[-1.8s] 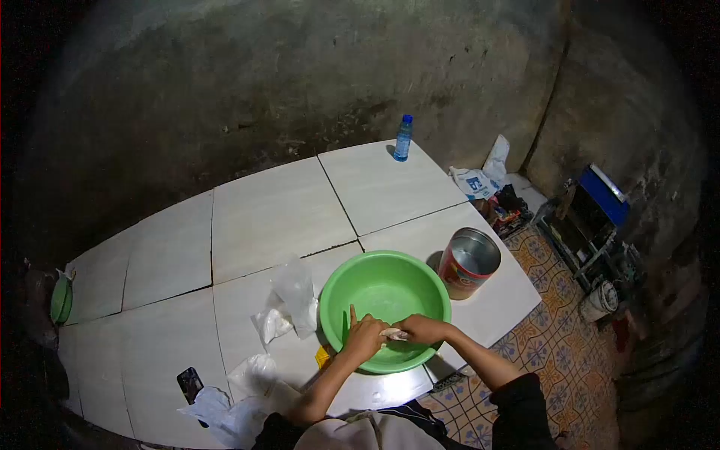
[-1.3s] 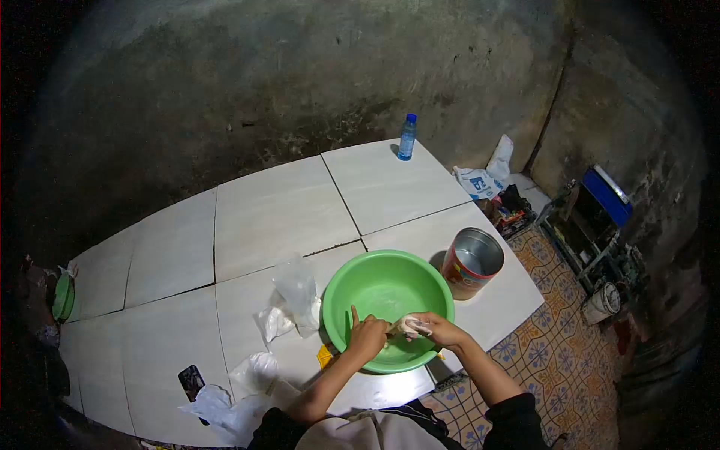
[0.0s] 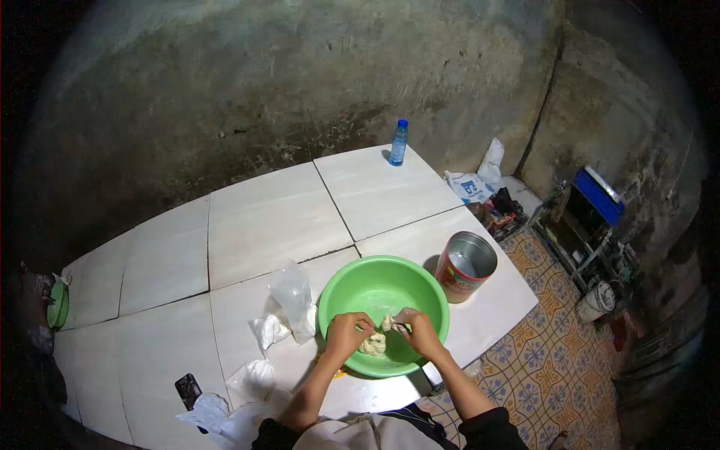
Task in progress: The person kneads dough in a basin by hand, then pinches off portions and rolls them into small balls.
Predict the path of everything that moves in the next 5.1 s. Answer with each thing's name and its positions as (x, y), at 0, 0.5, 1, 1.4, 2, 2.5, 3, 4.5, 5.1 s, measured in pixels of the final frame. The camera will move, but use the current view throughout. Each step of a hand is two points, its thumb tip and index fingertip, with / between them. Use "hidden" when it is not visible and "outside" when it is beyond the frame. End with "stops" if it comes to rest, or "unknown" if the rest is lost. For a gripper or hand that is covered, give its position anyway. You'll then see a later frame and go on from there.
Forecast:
tall clear plastic bag of flour: (295, 305) (295, 305) (295, 305) (295, 305) (295, 305) (295, 305) (295, 303) (335, 330) (327, 325)
left hand: (372, 327)/(371, 324) (365, 341)/(369, 326) (360, 337)/(370, 325) (366, 338)/(366, 333) (371, 346)/(368, 334) (365, 337)/(367, 325) (312, 314)/(282, 305) (317, 357)/(318, 331) (314, 348)/(319, 330)
right hand: (398, 327)/(393, 319) (385, 335)/(390, 325) (385, 351)/(383, 343) (387, 339)/(379, 330) (382, 346)/(378, 341) (375, 340)/(373, 334) (383, 332)/(381, 311) (391, 315)/(384, 302) (386, 322)/(383, 313)

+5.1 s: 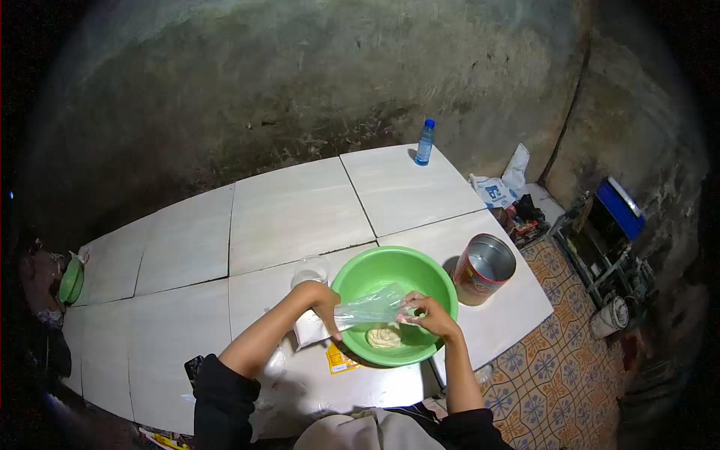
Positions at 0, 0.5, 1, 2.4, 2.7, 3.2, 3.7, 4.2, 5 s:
tall clear plastic bag of flour: (343, 317) (345, 320) (355, 325) (357, 317) (356, 316) (354, 316) (339, 324) (345, 327) (312, 297)
left hand: (328, 338)/(334, 321) (322, 334)/(331, 311) (326, 333)/(335, 311) (326, 324)/(337, 308) (326, 322)/(336, 307) (325, 326)/(331, 307) (324, 343)/(328, 325) (342, 341)/(347, 331) (315, 300)/(310, 292)
right hand: (402, 318)/(399, 309) (402, 322)/(400, 310) (401, 318)/(395, 306) (387, 322)/(384, 313) (390, 320)/(386, 311) (388, 320)/(384, 311) (391, 308)/(384, 303) (383, 290)/(378, 294) (407, 305)/(408, 307)

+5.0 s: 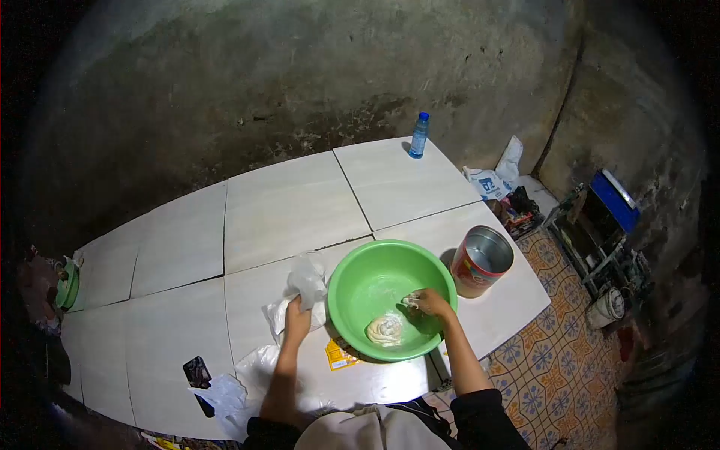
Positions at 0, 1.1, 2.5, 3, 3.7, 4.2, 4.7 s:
lump of pale dough: (385, 330) (387, 329) (380, 328) (392, 323) (381, 306) (373, 327) (399, 331)
left hand: (313, 295)/(307, 288) (350, 316)/(347, 308) (351, 320)/(354, 303) (349, 319)/(352, 304) (347, 315)/(350, 302) stops
right hand: (405, 298)/(406, 300) (399, 320)/(393, 315) (379, 323)/(365, 312) (395, 314)/(391, 305) (380, 300)/(374, 274) (389, 329)/(377, 326) (410, 313)/(397, 301)

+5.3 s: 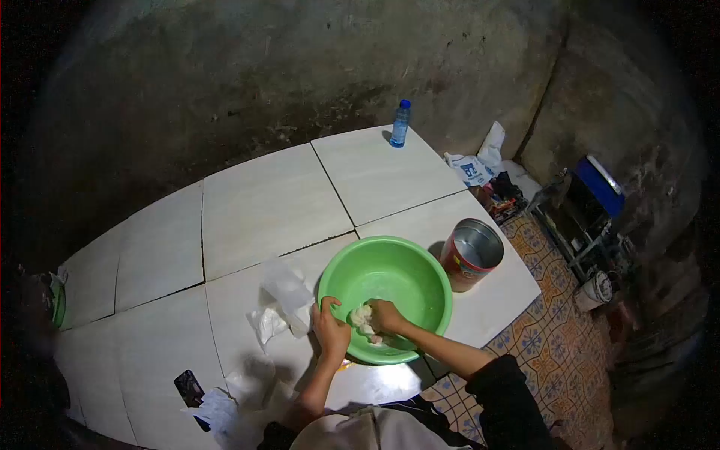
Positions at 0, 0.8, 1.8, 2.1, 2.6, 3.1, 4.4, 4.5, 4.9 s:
lump of pale dough: (363, 321) (371, 315) (377, 317) (386, 321) (386, 335) (359, 330) (366, 310) (373, 312) (389, 322)
right hand: (367, 318)/(366, 306) (382, 317)/(378, 313) (386, 300)/(385, 294) (393, 316)/(378, 308) (387, 326)/(387, 324) (353, 316)/(343, 300) (370, 293)/(369, 286) (377, 296)/(375, 290) (400, 317)/(395, 314)

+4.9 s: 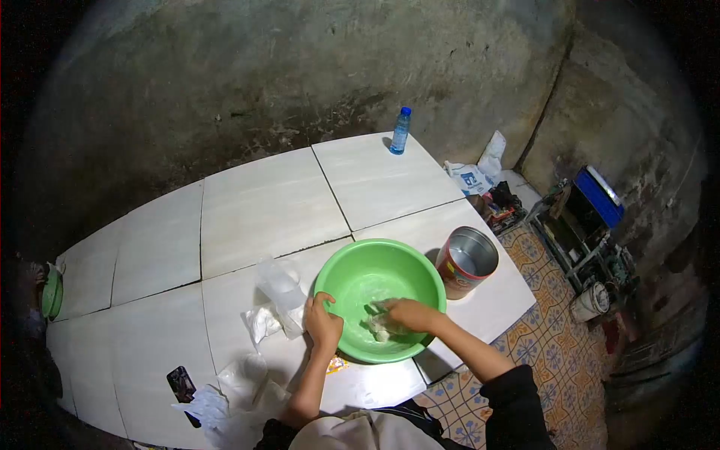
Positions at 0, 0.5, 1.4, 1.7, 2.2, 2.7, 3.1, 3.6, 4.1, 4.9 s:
lump of pale dough: (381, 326) (375, 311) (367, 323) (403, 283) (373, 326) (372, 336) (368, 311) (381, 336) (379, 339) (372, 331)
right hand: (393, 322)/(388, 319) (372, 311)/(374, 301) (376, 316)/(374, 313) (404, 286)/(410, 267) (386, 322)/(386, 315) (379, 331)/(358, 327) (380, 313)/(365, 287) (391, 331)/(384, 313) (388, 335)/(385, 327) (383, 329)/(377, 320)

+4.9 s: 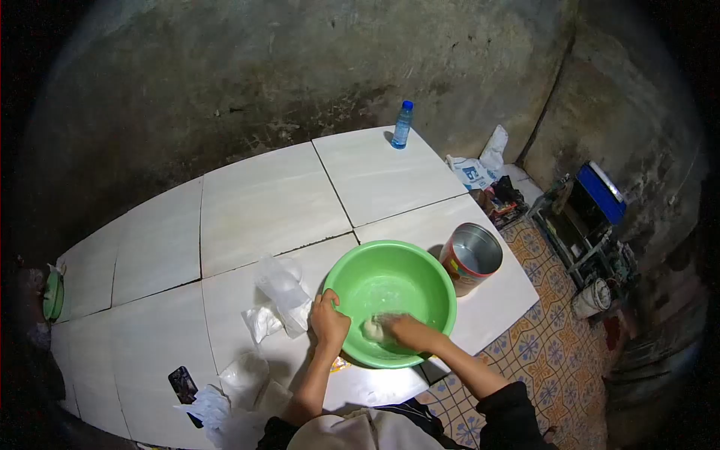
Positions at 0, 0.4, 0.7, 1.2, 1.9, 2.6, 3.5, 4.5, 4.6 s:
lump of pale dough: (375, 330) (380, 345) (374, 333) (381, 336) (358, 326) (372, 331) (379, 320) (363, 327) (365, 319)
left hand: (335, 311)/(335, 300) (335, 311)/(335, 300) (333, 313)/(334, 301) (336, 312)/(338, 300) (337, 313)/(329, 281) stops
right hand: (386, 328)/(380, 318) (382, 337)/(371, 331) (376, 322)/(368, 315) (403, 333)/(386, 317) (364, 325)/(351, 313) (398, 337)/(388, 330) (393, 325)/(386, 312) (367, 323)/(362, 315) (369, 318)/(364, 303)

